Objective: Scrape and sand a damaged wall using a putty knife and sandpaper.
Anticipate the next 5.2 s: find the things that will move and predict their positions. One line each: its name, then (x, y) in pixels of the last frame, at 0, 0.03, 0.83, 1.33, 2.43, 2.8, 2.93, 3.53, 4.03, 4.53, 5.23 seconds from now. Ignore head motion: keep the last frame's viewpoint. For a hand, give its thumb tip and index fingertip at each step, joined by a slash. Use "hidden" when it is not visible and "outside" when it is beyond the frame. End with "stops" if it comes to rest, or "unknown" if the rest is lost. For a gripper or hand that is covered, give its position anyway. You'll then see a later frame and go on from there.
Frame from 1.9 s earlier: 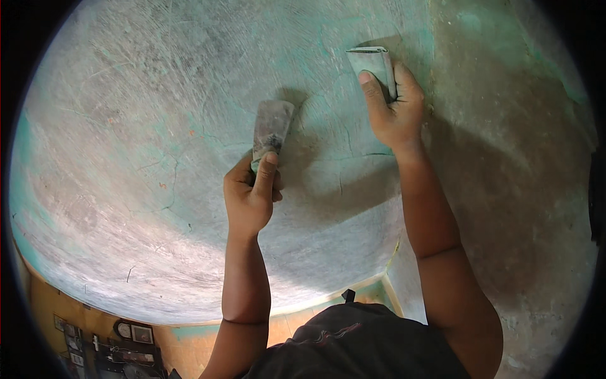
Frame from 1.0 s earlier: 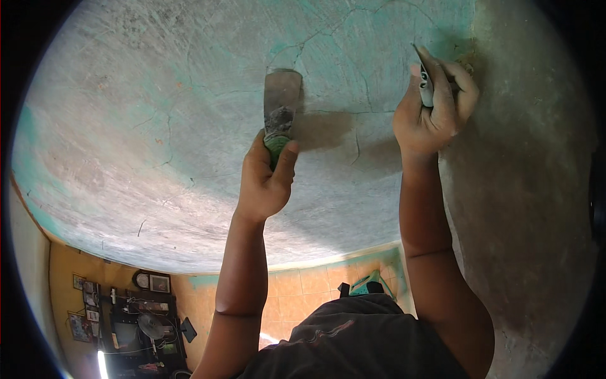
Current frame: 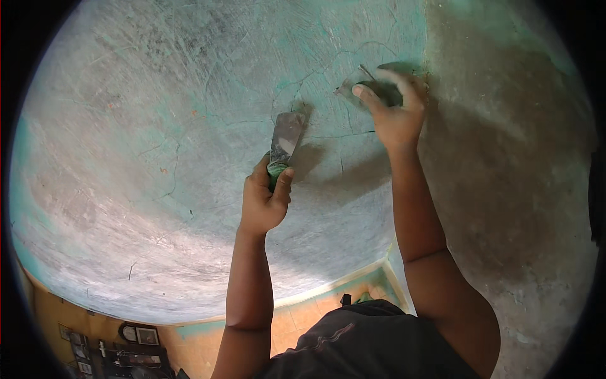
putty knife with green handle: (281, 153) (282, 153) (287, 151) (287, 151) (286, 152) (285, 151) (287, 150) (275, 155) (255, 174) (250, 175) (269, 168)
folded gray sandpaper: (365, 89) (364, 89) (359, 90) (361, 89) (359, 69) (354, 66) (350, 80) (333, 111) (323, 95) (315, 61) (300, 59)
left hand: (289, 170)/(288, 165) (290, 169)/(288, 164) (293, 170)/(291, 162) (293, 170)/(292, 164) (292, 171)/(292, 167) (293, 169)/(293, 167) (293, 170)/(292, 169) (285, 169)/(287, 176) (260, 183)/(271, 194) (256, 186)/(265, 196) (277, 182)/(283, 195)
right hand: (358, 90)/(374, 77) (358, 91)/(372, 79) (328, 126)/(372, 84) (359, 110)/(367, 87) (356, 71)/(370, 73) (340, 76)/(363, 79) (338, 77)/(365, 86) (319, 104)/(344, 120) (305, 95)/(346, 112) (303, 78)/(333, 68) (299, 75)/(320, 53)

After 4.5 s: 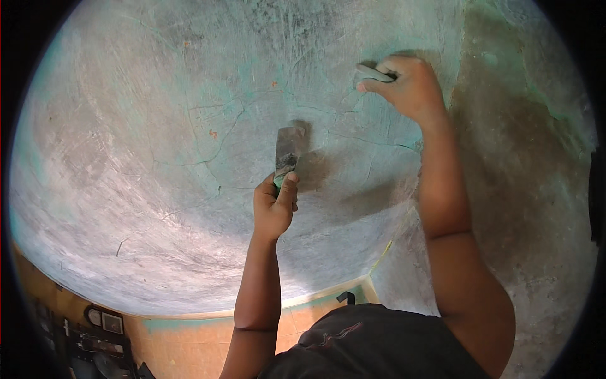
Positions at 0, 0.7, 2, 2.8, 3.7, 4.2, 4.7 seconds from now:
putty knife with green handle: (286, 162) (306, 159) (309, 145) (293, 140) (271, 147) stops
folded gray sandpaper: (373, 75) (362, 70) (370, 64) (345, 65) (304, 80) (312, 90) (312, 92)
left hand: (292, 173)/(296, 185) (314, 173)/(314, 187) (319, 159)/(320, 175) (303, 149)/(308, 165) (281, 153)/(286, 166) (283, 154)/(287, 168) (282, 157)/(285, 173)
right hand: (360, 86)/(385, 85) (358, 83)/(380, 70) (362, 84)/(385, 71) (331, 77)/(363, 73) (290, 90)/(319, 87) (299, 100)/(323, 97) (297, 100)/(326, 99)

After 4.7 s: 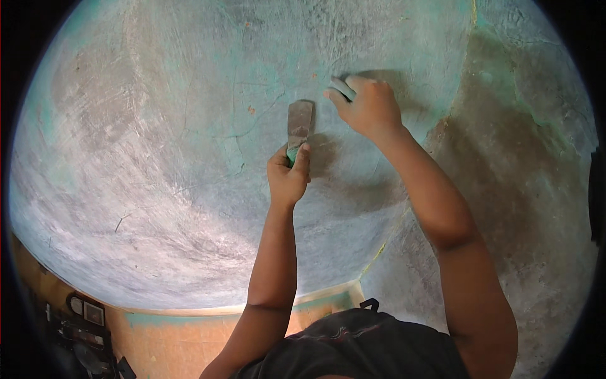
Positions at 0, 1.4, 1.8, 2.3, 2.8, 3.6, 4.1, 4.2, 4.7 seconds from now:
putty knife with green handle: (297, 135) (289, 136) (292, 146) (331, 162) (332, 160) (335, 157) (335, 157) (336, 156) (346, 161)
folded gray sandpaper: (342, 89) (390, 150) (397, 179) (417, 150) stops
left hand: (307, 143)/(307, 159) (298, 146)/(298, 160) (303, 155)/(302, 165) (338, 171)/(335, 179) (338, 169)/(336, 178) (342, 166)/(340, 176) (342, 166)/(339, 174) (344, 166)/(341, 174) (353, 170)/(350, 177)
right hand: (329, 94)/(352, 97) (384, 147)/(383, 156) (393, 175)/(392, 180) (409, 149)/(415, 154) (412, 148)/(418, 150) stops

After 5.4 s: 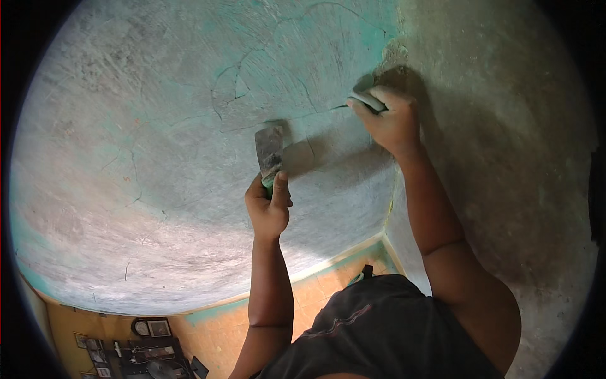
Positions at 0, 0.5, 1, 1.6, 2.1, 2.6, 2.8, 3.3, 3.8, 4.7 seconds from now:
putty knife with green handle: (271, 162) (256, 173) (257, 178) (261, 174) (270, 172) (264, 177) (259, 181) (249, 186) (206, 168) (177, 164)
folded gray sandpaper: (367, 101) (362, 103) (323, 96) (321, 105) (321, 101) (299, 76) (270, 72) (275, 60) (200, 28) (97, 114)
left hand: (283, 170)/(287, 179) (267, 180)/(274, 186) (268, 185)/(273, 190) (271, 186)/(276, 193) (279, 185)/(283, 193) (274, 190)/(280, 194) (270, 196)/(275, 199) (259, 199)/(263, 208) (210, 183)/(223, 178) (183, 175)/(199, 179)
right hand: (349, 102)/(360, 101) (343, 104)/(358, 109) (308, 100)/(328, 107) (304, 109)/(327, 121) (300, 105)/(329, 122) (273, 85)/(307, 94) (253, 79)/(288, 84) (255, 69)/(291, 71) (186, 45)/(198, 29) (91, 112)/(78, 107)

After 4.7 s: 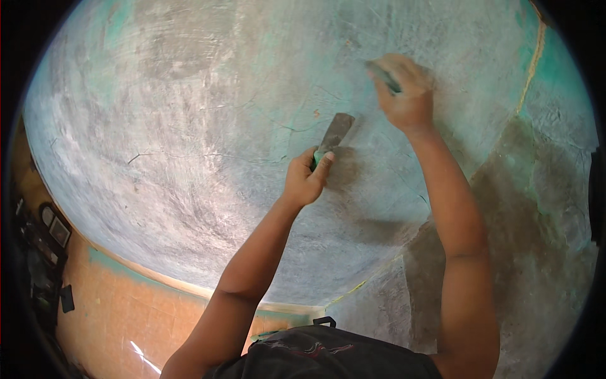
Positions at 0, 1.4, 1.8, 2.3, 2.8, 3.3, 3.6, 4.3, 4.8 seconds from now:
putty knife with green handle: (329, 143) (297, 166) (298, 166) (299, 164) (300, 163) (295, 164) (296, 163) (279, 159) (284, 162)
folded gray sandpaper: (383, 78) (293, 112) (288, 117) (297, 124) (297, 125) (291, 123) (286, 114) (281, 87) (378, 124)
left hand: (331, 154)/(326, 166) (296, 177)/(297, 183) (296, 177)/(298, 181) (299, 179)/(299, 180) (300, 177)/(300, 180) (298, 178)/(298, 180) (297, 177)/(298, 180) (284, 170)/(289, 178) (287, 174)/(293, 182)
right hand: (379, 68)/(385, 58) (309, 113)/(290, 100) (298, 107)/(295, 103) (308, 119)/(308, 110) (313, 124)/(314, 110) (298, 110)/(302, 100) (301, 109)/(302, 95) (279, 83)/(283, 71) (372, 127)/(379, 112)

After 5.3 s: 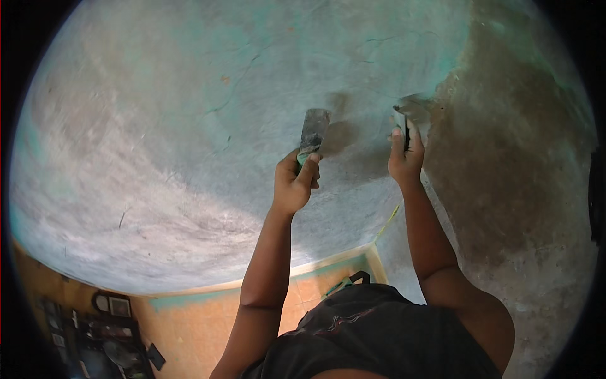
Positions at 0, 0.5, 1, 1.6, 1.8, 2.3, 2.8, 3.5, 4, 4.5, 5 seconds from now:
putty knife with green handle: (311, 141) (352, 129) (356, 127) (354, 121) (358, 114) (379, 87) (381, 93) (378, 93) (382, 94) (380, 91) (379, 89)
folded gray sandpaper: (401, 125) (419, 110) (409, 106) (418, 99) (429, 96) (437, 64) (438, 64) (438, 72) (436, 66) (437, 54) (437, 66)
left hand: (314, 154)/(318, 160) (354, 141)/(355, 150) (360, 138)/(360, 149) (359, 132)/(359, 142) (364, 126)/(362, 137) (382, 98)/(379, 113) (384, 103)/(379, 118) (385, 103)/(379, 116) (388, 105)/(383, 118) (385, 102)/(380, 114) (383, 100)/(378, 113)
right hand: (394, 132)/(400, 117) (413, 112)/(422, 99) (402, 105)/(414, 102) (412, 100)/(422, 97) (422, 95)/(430, 90) (432, 65)/(440, 68) (430, 62)/(437, 70) (432, 64)/(438, 74) (427, 62)/(435, 73) (426, 54)/(435, 68) (426, 61)/(434, 72)

